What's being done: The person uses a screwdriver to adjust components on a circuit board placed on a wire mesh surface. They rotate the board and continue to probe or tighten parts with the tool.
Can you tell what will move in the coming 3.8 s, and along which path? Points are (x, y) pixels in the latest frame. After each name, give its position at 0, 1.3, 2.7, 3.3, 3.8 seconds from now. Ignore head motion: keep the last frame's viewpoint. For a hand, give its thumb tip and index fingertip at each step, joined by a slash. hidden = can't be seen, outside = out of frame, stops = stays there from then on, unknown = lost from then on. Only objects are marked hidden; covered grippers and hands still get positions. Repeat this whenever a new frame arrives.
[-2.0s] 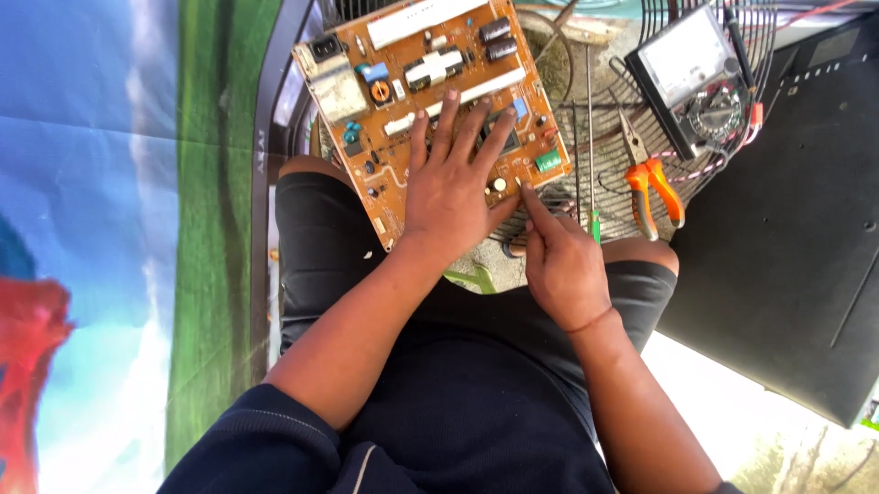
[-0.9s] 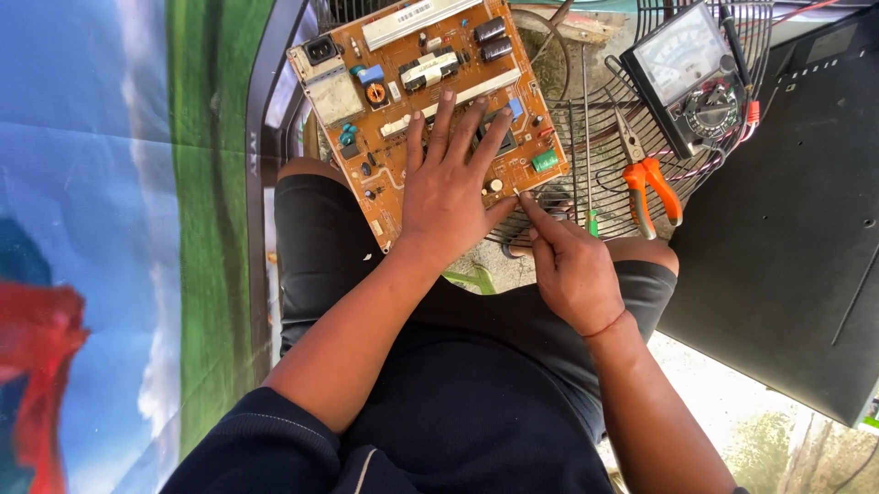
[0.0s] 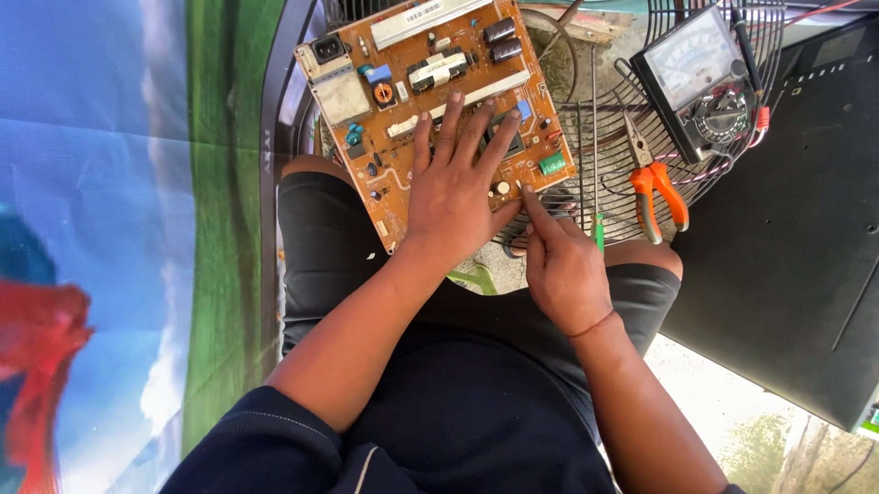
right hand: (532, 229)/(522, 192) (541, 239)/(533, 198) (534, 220)/(531, 176) (536, 231)/(530, 198) (541, 229)/(531, 197)

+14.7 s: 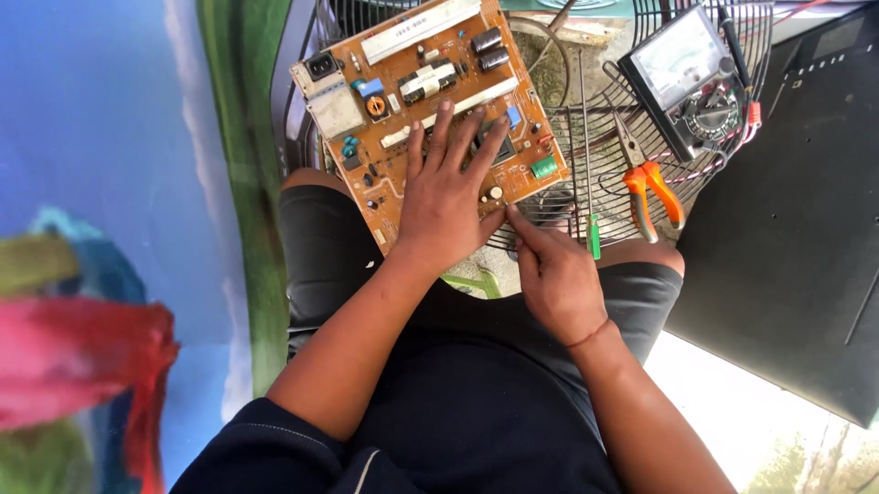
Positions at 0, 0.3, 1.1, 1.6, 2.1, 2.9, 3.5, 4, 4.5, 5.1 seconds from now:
clear-handled small screwdriver: (505, 202) (505, 202) (508, 207) (505, 205) (505, 202) (507, 207) (506, 205) (517, 231) (551, 287) (559, 267)
left hand: (501, 214)/(505, 121) (494, 213)/(505, 119) (503, 216)/(504, 120) (505, 214)/(505, 119) (503, 213)/(505, 119) (503, 214)/(506, 119) (503, 214)/(506, 118) (508, 221)/(509, 122) (487, 281)/(492, 282) (508, 286)/(513, 284)
right hand: (519, 242)/(507, 208) (518, 241)/(507, 207) (518, 246)/(509, 210) (518, 241)/(509, 206) (516, 239)/(507, 205) (518, 244)/(509, 207) (516, 242)/(507, 211) (532, 268)/(525, 235) (550, 291)/(534, 265) (537, 271)/(525, 264)

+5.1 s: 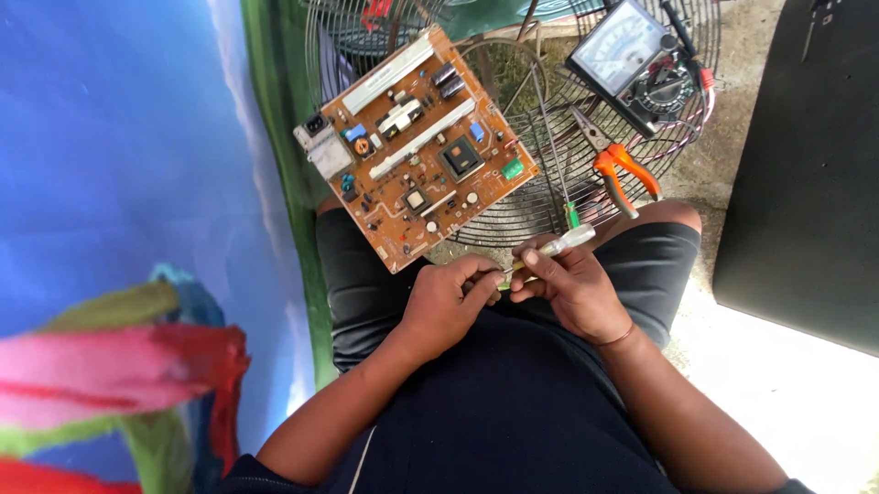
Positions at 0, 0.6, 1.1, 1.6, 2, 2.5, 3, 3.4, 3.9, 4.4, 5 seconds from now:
clear-handled small screwdriver: (549, 250) (582, 210) (557, 222) (563, 213) (550, 219) (549, 223) (545, 218) (548, 217) (550, 216) (573, 211) (581, 211)
left hand: (494, 272)/(501, 271) (506, 178)/(514, 165) (508, 182)/(529, 158) (506, 178)/(511, 163) (504, 178)/(501, 164) (500, 177)/(499, 163) (500, 179)/(502, 165) (502, 178)/(502, 163) (502, 176)/(504, 162) (504, 181)/(512, 156) (517, 171)/(520, 165)
right hand: (528, 257)/(519, 252) (544, 202)/(552, 187) (536, 206)/(536, 195) (537, 197)/(542, 185) (531, 206)/(530, 199) (528, 207)/(529, 196) (527, 197)/(530, 192) (524, 199)/(529, 194) (526, 197)/(528, 187) (550, 192)/(555, 180) (553, 195)/(560, 182)

